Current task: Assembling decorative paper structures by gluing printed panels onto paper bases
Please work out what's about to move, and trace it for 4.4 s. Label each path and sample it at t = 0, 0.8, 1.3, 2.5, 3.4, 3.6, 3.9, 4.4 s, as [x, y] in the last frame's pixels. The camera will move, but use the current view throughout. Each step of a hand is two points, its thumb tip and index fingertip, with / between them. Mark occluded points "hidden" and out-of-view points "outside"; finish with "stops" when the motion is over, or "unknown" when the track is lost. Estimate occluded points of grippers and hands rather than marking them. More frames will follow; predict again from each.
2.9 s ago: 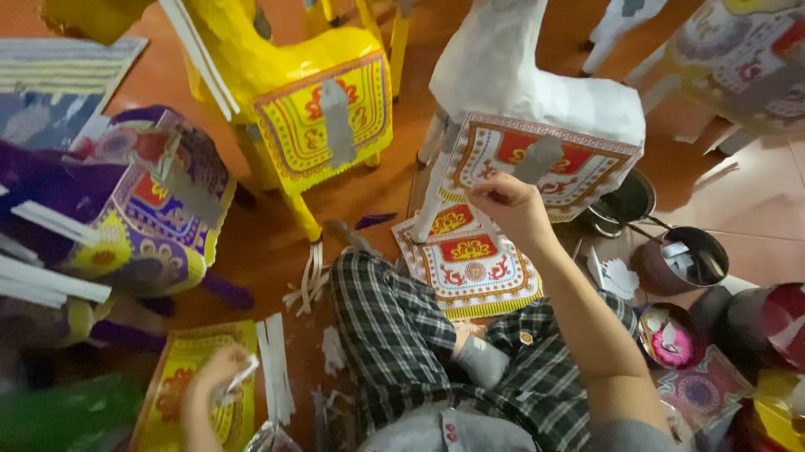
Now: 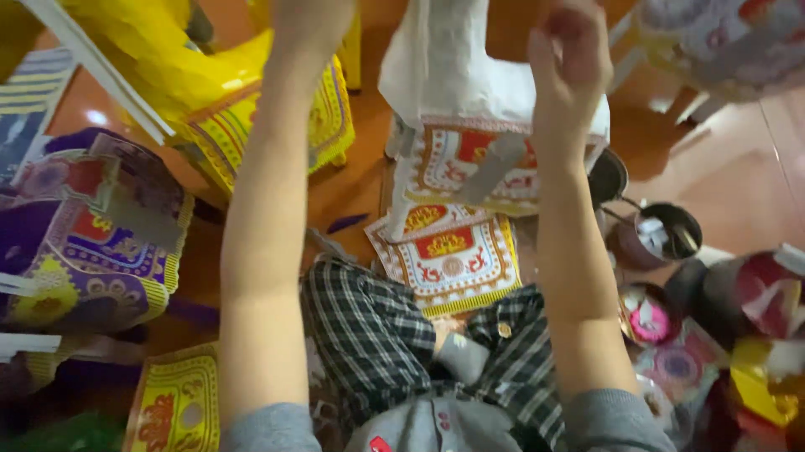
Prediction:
small serrated paper ornament: hidden hidden hidden hidden [499, 242] [458, 256] [450, 258] [448, 231]
right hand: [541, 43]/[545, 31] [676, 339]/[669, 345] [604, 259]/[605, 256] [558, 178]/[565, 177] [519, 241]/[529, 214] [472, 285]/[474, 247] [450, 275]/[447, 266] [449, 251]/[458, 224]

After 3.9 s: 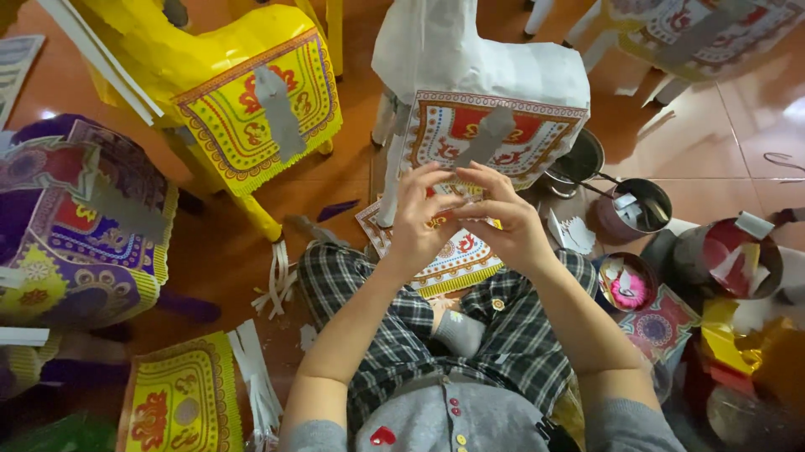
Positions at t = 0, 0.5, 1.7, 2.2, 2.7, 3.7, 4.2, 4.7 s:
small serrated paper ornament: [455, 208] [454, 180] outside hidden hidden hidden hidden hidden
left hand: [470, 213]/[461, 203] [460, 186]/[452, 187] outside unknown
right hand: [457, 223]/[454, 214] [456, 199]/[464, 174] outside unknown

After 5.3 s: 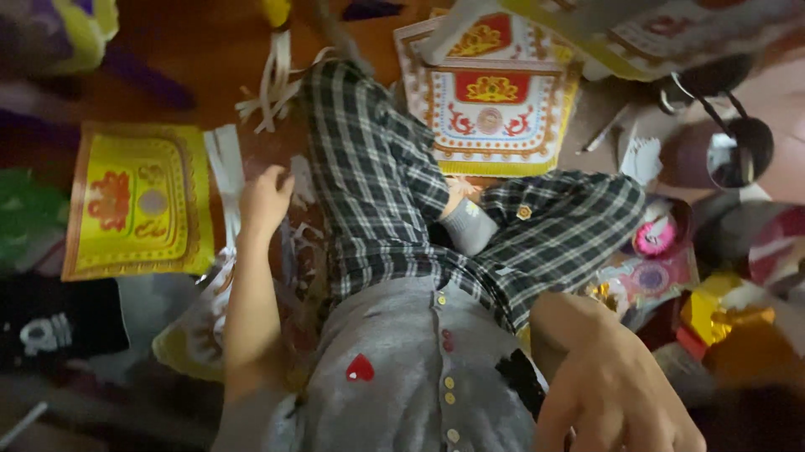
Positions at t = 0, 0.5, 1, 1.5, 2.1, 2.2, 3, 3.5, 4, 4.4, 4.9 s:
yellow paper strip with white back and zigzag edge: hidden hidden hidden hidden hidden hidden [798, 254] outside outside [712, 268] [604, 244]
left hand: [292, 182]/[283, 176] [398, 101]/[399, 97] [420, 89]/[403, 83] [408, 87]/[395, 79] [407, 80]/[388, 76] [406, 80]/[387, 75] [394, 78]/[381, 74] [392, 80]/[378, 73] [428, 88]/[420, 80] [648, 247]/[693, 214] [633, 239]/[647, 223]
right hand: [569, 393]/[575, 400] [593, 243]/[597, 241] [645, 250]/[639, 253] [719, 323]/[734, 329] [744, 326]/[741, 341] [762, 315]/[756, 329] [786, 266]/[788, 264] outside outside [701, 275]/[717, 273] [598, 250]/[590, 254]

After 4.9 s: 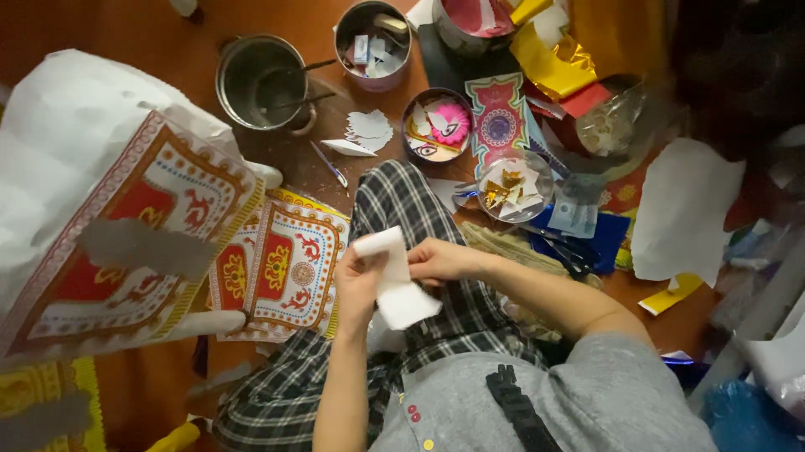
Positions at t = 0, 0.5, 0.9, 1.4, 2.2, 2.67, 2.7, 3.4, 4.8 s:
yellow paper strip with white back and zigzag edge: [395, 279] [388, 279] [392, 291] [376, 303] [359, 361] [332, 409] [330, 413] outside outside
yellow paper strip with white back and zigzag edge: [530, 11] outside outside outside [304, 387] outside outside outside outside
left hand: [392, 255]/[379, 238] [378, 262]/[373, 236] [371, 256]/[367, 247] [359, 285]/[362, 264] [334, 334]/[311, 313] [242, 387]/[239, 379] [237, 390]/[231, 383] outside outside
right hand: [405, 275]/[409, 282] [544, 14]/[541, 20] outside outside [343, 285]/[345, 289] [334, 396]/[314, 362] [336, 395]/[317, 364] outside outside

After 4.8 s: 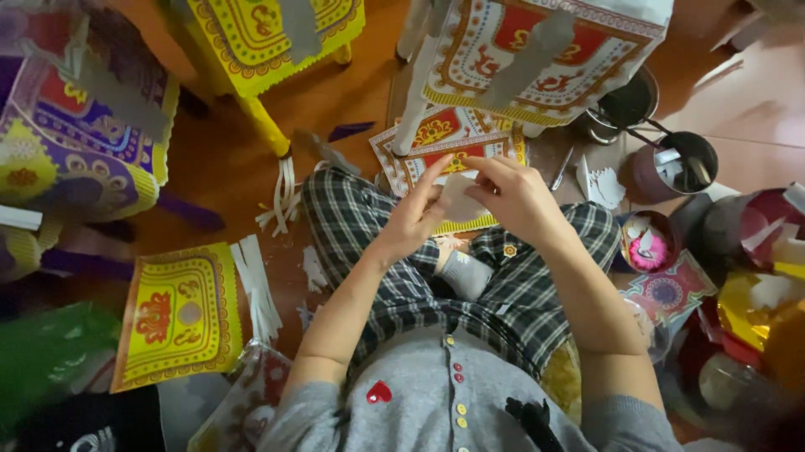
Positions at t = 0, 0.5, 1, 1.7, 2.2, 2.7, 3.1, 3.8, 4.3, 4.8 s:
yellow paper strip with white back and zigzag edge: [460, 198] [467, 198] [473, 255] [450, 254] [490, 219] [482, 195] [483, 211] [535, 264] [528, 261] [524, 264]
yellow paper strip with white back and zigzag edge: [460, 198] [465, 198] [471, 256] [445, 254] [479, 218] [474, 194] [479, 211] [535, 265] [667, 236] [790, 273]
left hand: [448, 200]/[452, 152] [458, 195]/[462, 150] [495, 262]/[506, 237] [482, 240]/[496, 239] [454, 239]/[452, 249] [421, 197]/[427, 189] [446, 208]/[457, 179] [487, 254]/[499, 245] [486, 253]/[494, 240] [486, 250]/[489, 244]
right hand: [467, 193]/[462, 162] [468, 192]/[470, 174] [472, 219]/[470, 215] [496, 230]/[485, 218] [552, 203]/[546, 195] [551, 204]/[547, 210] [545, 208]/[550, 207] [602, 269]/[600, 259] [692, 275]/[694, 289] [783, 292]/[795, 292]

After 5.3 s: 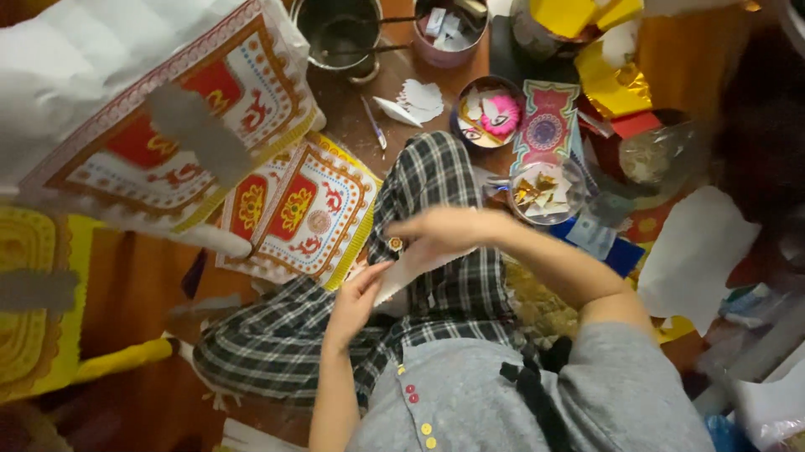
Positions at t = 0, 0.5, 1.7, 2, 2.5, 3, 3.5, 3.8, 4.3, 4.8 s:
yellow paper strip with white back and zigzag edge: [413, 266] [351, 269] [338, 350] [334, 379] [339, 313] [345, 327] [355, 328] [353, 313] [363, 248] [354, 236]
left hand: [376, 282]/[388, 261] [281, 308]/[275, 297] [292, 451]/[293, 439] [337, 371]/[345, 329] [343, 308]/[339, 295] [334, 307]/[352, 297] [350, 306]/[369, 313] [348, 297]/[361, 303] [360, 283]/[374, 289] [339, 290]/[323, 269]
right hand: [423, 208]/[409, 183] [400, 223]/[402, 208] [391, 275]/[386, 277] [352, 308]/[338, 342] [318, 305]/[316, 297] [319, 304]/[323, 301] [337, 258]/[343, 260] [355, 232]/[350, 225] [335, 281]/[341, 279] [355, 256]/[352, 250]

